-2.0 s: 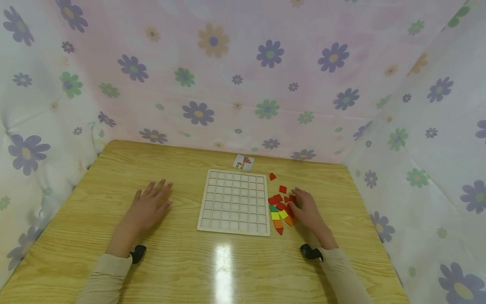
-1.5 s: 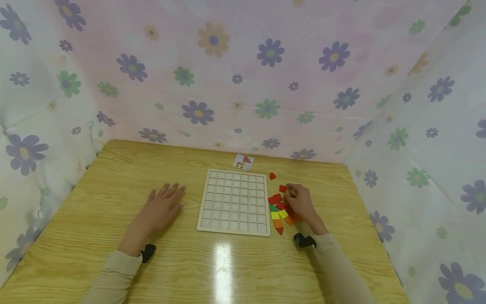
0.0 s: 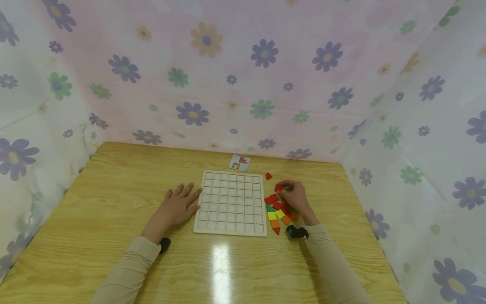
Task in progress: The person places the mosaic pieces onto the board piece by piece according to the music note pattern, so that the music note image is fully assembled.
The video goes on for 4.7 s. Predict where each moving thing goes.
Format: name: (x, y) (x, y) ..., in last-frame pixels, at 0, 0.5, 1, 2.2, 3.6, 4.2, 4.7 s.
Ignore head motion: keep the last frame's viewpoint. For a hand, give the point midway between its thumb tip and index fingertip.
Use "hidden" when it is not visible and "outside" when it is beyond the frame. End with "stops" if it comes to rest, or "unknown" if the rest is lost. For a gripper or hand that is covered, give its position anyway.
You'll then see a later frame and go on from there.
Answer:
red square mosaic tile: (279, 187) (278, 188) (275, 188) (238, 207) (236, 184) (233, 176) (233, 176)
right hand: (282, 189) (282, 188) (278, 189) (244, 208) (242, 184) (239, 175) (239, 176)

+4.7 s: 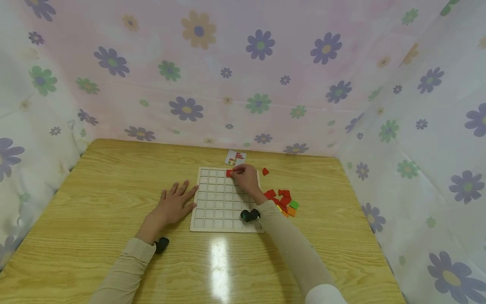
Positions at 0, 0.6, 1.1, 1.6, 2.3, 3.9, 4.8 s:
right hand: (236, 172) (235, 173) (235, 173) (235, 174) (237, 176) (276, 193) (276, 196)

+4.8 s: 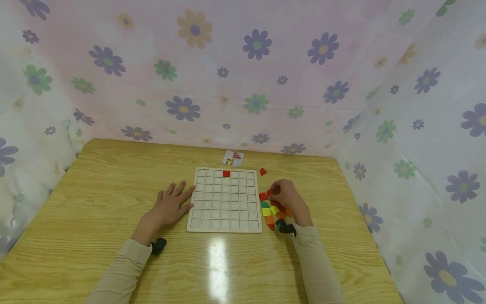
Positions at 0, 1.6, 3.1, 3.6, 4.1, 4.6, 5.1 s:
red triangular mosaic tile: hidden (280, 194) (244, 188) (238, 177) (235, 175) stops
right hand: (274, 196) (285, 195) (249, 188) (242, 178) (240, 174) stops

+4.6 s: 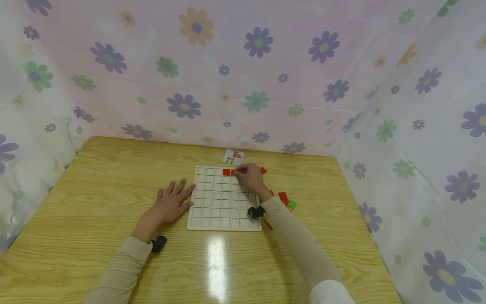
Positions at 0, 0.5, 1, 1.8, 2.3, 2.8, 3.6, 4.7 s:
red square mosaic tile: (270, 194) (270, 194) (270, 194) (270, 194) (269, 195) (269, 194) (235, 192) (229, 183)
right hand: (238, 172) (237, 173) (239, 173) (272, 190) (273, 197) (272, 195) (242, 192) (235, 182)

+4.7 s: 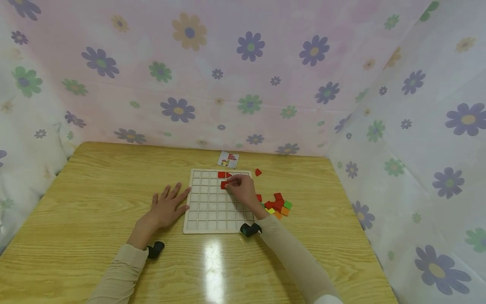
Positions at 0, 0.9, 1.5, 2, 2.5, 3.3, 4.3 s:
right hand: (230, 184) (228, 181) (227, 181) (227, 181) (227, 181) (232, 180) (260, 196)

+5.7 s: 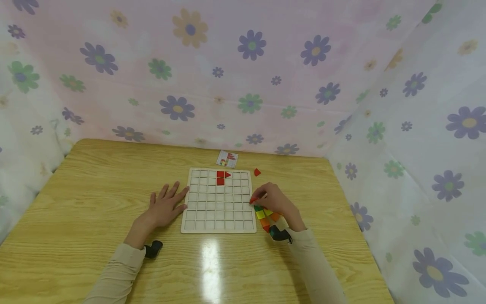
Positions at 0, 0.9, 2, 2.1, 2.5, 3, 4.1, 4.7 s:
red square mosaic tile: (254, 200) (234, 195) (228, 182) stops
right hand: (256, 203) (238, 194) (233, 182) (233, 182) (233, 181) (233, 181) (234, 180) (246, 187)

